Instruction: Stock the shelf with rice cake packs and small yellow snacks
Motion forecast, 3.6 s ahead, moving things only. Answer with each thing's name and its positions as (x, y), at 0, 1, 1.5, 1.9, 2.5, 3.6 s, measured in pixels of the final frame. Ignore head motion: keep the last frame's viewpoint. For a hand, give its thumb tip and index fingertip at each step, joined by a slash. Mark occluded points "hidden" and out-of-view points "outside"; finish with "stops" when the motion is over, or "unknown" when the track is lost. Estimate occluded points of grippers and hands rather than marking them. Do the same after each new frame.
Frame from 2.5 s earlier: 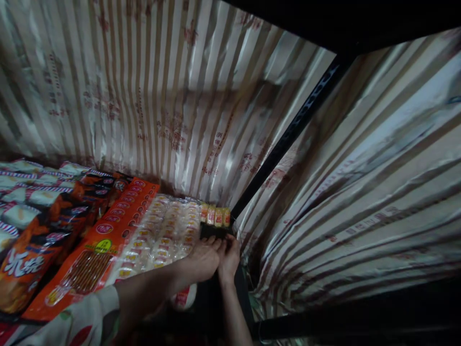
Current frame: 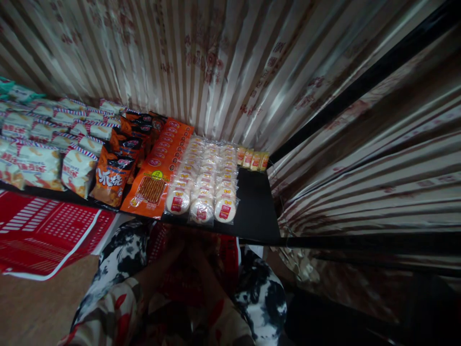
small yellow snack pack: hidden hidden (190, 248) (196, 252) (210, 259) (250, 227)

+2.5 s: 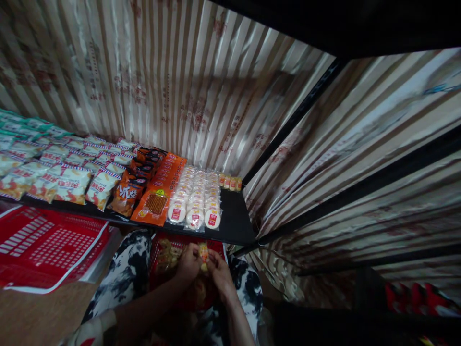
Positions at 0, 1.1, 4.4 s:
small yellow snack pack: (203, 256) (231, 229) hidden
left hand: (200, 258)/(200, 252) (227, 234)/(230, 227) unknown
right hand: (204, 258)/(204, 250) (231, 235)/(233, 226) unknown

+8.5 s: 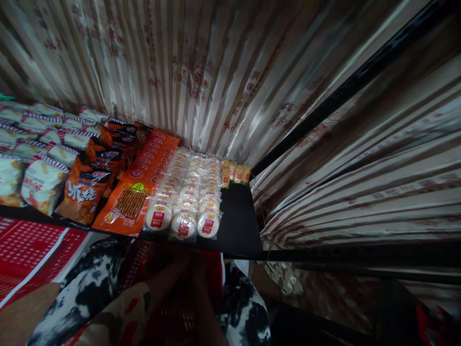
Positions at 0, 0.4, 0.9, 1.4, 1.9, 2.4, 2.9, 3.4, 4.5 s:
small yellow snack pack: hidden hidden hidden (189, 272) (204, 274) (226, 263) (241, 243) (247, 222) (241, 176)

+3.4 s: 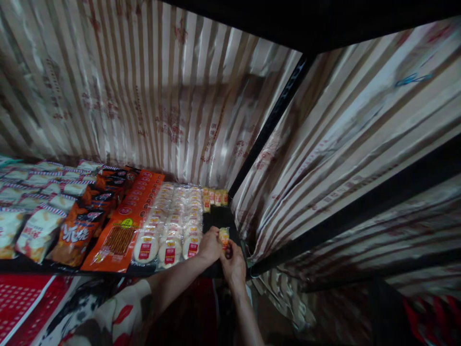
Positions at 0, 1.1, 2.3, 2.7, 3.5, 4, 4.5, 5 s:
small yellow snack pack: (225, 239) (218, 200) (215, 200) stops
left hand: (216, 239)/(220, 234) (211, 215)/(212, 210) (209, 213)/(211, 208) (208, 214)/(210, 209) stops
right hand: (220, 248)/(226, 241) (216, 205)/(222, 202) (214, 207)/(219, 202) (213, 208)/(219, 203) (213, 208)/(212, 206) stops

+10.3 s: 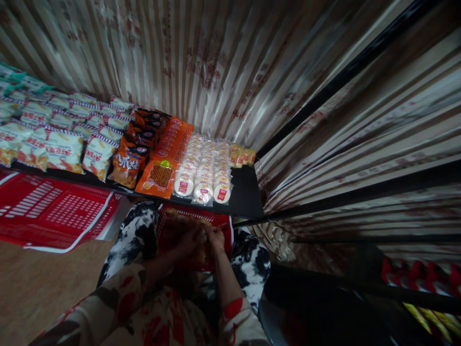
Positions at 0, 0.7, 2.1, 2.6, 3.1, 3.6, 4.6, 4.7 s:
small yellow snack pack: (202, 231) (202, 233) (210, 235) (211, 229) (210, 230) (213, 226) (226, 222) (231, 217)
left hand: (203, 239)/(204, 232) (197, 236)/(202, 231) (205, 244)/(208, 232) (206, 237)/(207, 233) (204, 230)/(204, 235) (212, 219)/(209, 227) (227, 214)/(227, 214) (231, 213)/(231, 213)

